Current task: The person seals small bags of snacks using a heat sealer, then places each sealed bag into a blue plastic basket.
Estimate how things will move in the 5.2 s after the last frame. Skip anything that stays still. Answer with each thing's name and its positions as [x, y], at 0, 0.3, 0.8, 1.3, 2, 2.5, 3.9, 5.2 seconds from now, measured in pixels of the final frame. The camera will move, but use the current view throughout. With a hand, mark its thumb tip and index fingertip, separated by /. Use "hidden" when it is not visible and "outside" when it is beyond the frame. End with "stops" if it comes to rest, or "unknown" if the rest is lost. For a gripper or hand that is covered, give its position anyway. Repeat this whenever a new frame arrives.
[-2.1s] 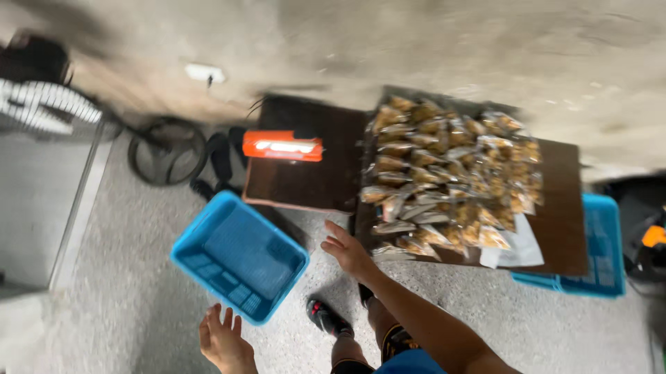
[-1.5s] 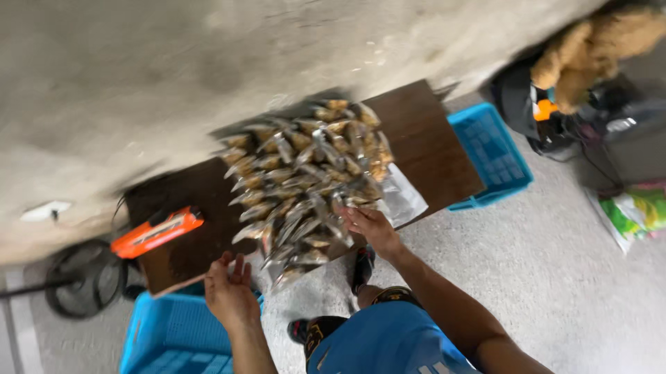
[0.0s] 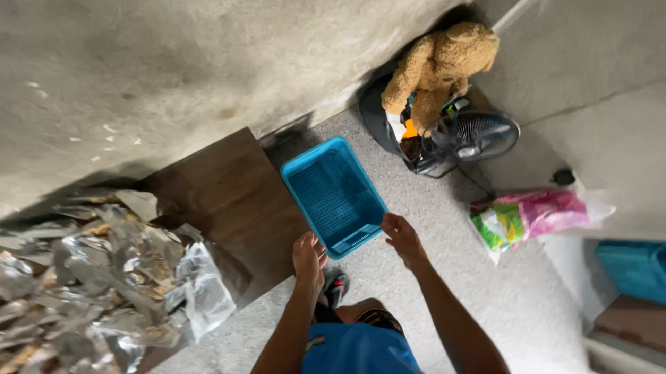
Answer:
blue plastic basket: [333, 197] [333, 197] [335, 190] [337, 197] [384, 157] [274, 183] outside outside
left hand: [310, 233]/[310, 232] [325, 223]/[325, 223] [315, 199]/[305, 205] [314, 200]/[302, 212] [344, 182]/[317, 197] [186, 275]/[176, 258] outside outside
right hand: [386, 224]/[386, 217] [387, 212]/[388, 207] [366, 180]/[370, 176] [360, 176]/[367, 179] [412, 154]/[420, 151] [339, 126]/[342, 117] outside outside

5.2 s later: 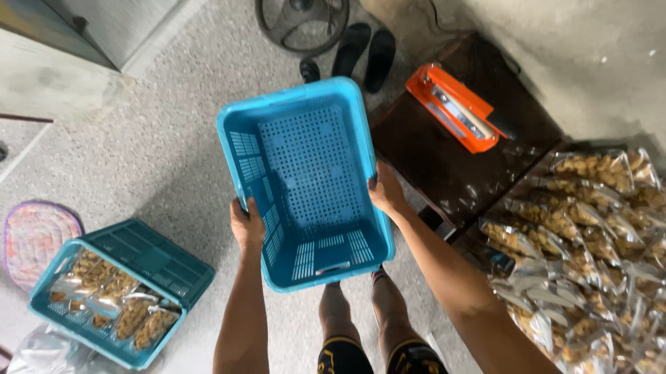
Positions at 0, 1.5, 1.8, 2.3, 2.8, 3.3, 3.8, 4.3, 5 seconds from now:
blue plastic basket: [307, 185] [292, 171] [290, 170] stops
blue plastic basket: [363, 206] [363, 206] [363, 206] [363, 206] [363, 206] [363, 206] [363, 206] [363, 206] [363, 226]
left hand: [251, 199]/[245, 201] [312, 250]/[305, 236] [404, 292]/[400, 280] [449, 317]/[444, 299] [433, 294]/[423, 276] [420, 294]/[414, 280] [400, 274]/[393, 262] [377, 236]/[373, 223] [387, 218]/[367, 204]
right hand: [371, 178]/[367, 162] [395, 261]/[405, 241] [455, 349]/[456, 330] outside [484, 344]/[476, 322] [495, 341]/[483, 315] [474, 324]/[459, 302] [472, 277]/[471, 254] [494, 317]/[497, 287]

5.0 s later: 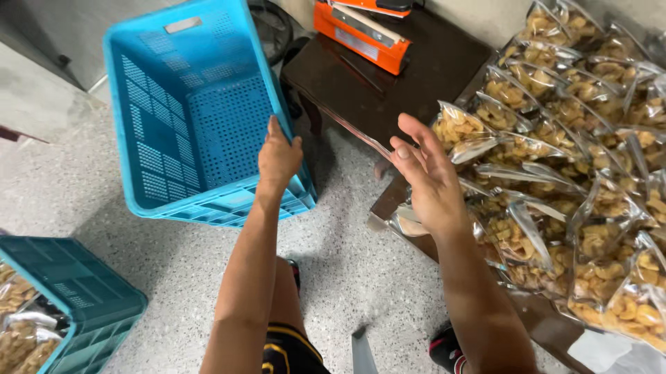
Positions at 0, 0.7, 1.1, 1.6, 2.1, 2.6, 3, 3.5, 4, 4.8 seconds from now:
blue plastic basket: [198, 112] [202, 115] [196, 113] [183, 118] [179, 123] [174, 126] [178, 114] stops
blue plastic basket: [295, 187] [286, 186] [284, 174] [271, 169] [271, 161] [253, 149] [271, 147] stops
left hand: [298, 138]/[267, 117] [282, 143]/[259, 114] [277, 155]/[253, 122] [255, 161]/[235, 124] [262, 139]/[234, 120] [266, 111]/[250, 93] [305, 73]/[297, 65] [310, 56]/[310, 54] [316, 47]/[316, 47] [296, 46]/[297, 43]
right hand: [401, 151]/[405, 123] [394, 151]/[403, 125] [409, 128]/[420, 105] [422, 141]/[436, 117] [437, 121]/[446, 99] [391, 100]/[404, 83] [369, 84]/[386, 74] [388, 81]/[424, 57] [384, 65]/[404, 30] [378, 83]/[398, 53]

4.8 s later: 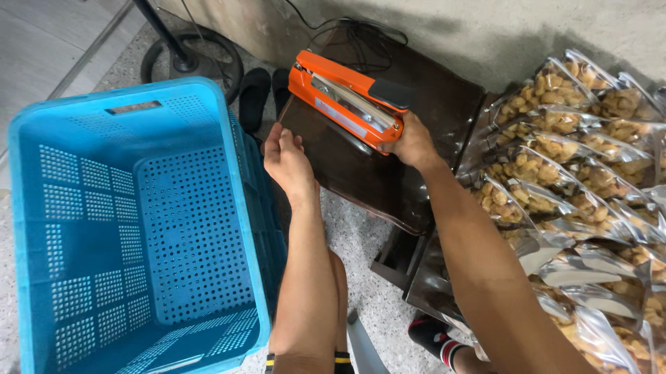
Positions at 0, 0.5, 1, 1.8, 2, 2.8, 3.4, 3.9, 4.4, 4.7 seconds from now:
orange heat sealer: [347, 102] [335, 113] [336, 130] [338, 133] [340, 136] [357, 148] [364, 158] [366, 160] [370, 167] [370, 167]
left hand: [286, 133]/[283, 123] [276, 131]/[275, 122] [252, 141]/[252, 129] [248, 143]/[248, 130] [250, 143]/[250, 131] [257, 142]/[256, 131] [261, 172]/[253, 161] [275, 184]/[252, 174] [275, 203]/[255, 191] [362, 209]/[354, 194]
right hand: [381, 149]/[396, 112] [378, 148]/[386, 110] [380, 161]/[385, 124] [382, 169]/[388, 133] [383, 172]/[388, 138] [399, 186]/[406, 151] [407, 195]/[418, 158] [419, 201]/[425, 194] [551, 272]/[515, 239] [540, 263]/[515, 246]

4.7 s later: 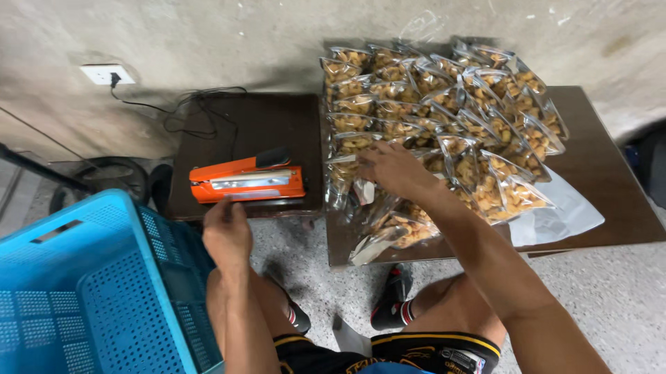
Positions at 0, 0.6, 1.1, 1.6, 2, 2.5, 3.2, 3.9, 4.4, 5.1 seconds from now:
clear bag of snacks: [349, 169] [306, 200] [280, 221] [270, 210] [266, 211] stops
left hand: [236, 208]/[226, 202] [311, 236]/[288, 186] [266, 227]/[273, 220] [248, 209]/[262, 205] [246, 212]/[261, 206] stops
right hand: [374, 177]/[355, 176] [308, 172]/[303, 168] [291, 161]/[271, 145] [306, 168]/[282, 148] [304, 169]/[285, 152] [306, 171]/[287, 155] [309, 174]/[290, 159] [303, 171]/[293, 160] stops

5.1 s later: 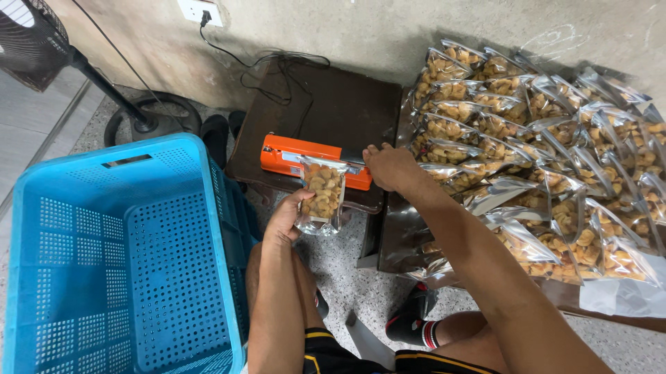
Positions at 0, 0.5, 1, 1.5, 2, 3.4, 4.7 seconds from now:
clear bag of snacks: [322, 194] [326, 196] [341, 226] [220, 220] [171, 205] hidden hidden
clear bag of snacks: hidden hidden hidden hidden hidden [429, 179] [324, 195]
left hand: [310, 191]/[320, 186] [315, 195]/[327, 192] [333, 247]/[331, 215] [158, 209]/[161, 179] [137, 187]/[133, 185] [401, 189]/[392, 170] [315, 183]/[323, 183]
right hand: [380, 166]/[366, 149] [373, 165]/[367, 144] [372, 218]/[365, 184] [252, 239]/[225, 191] [148, 188]/[141, 164] [441, 169]/[444, 160] [383, 165]/[372, 137]

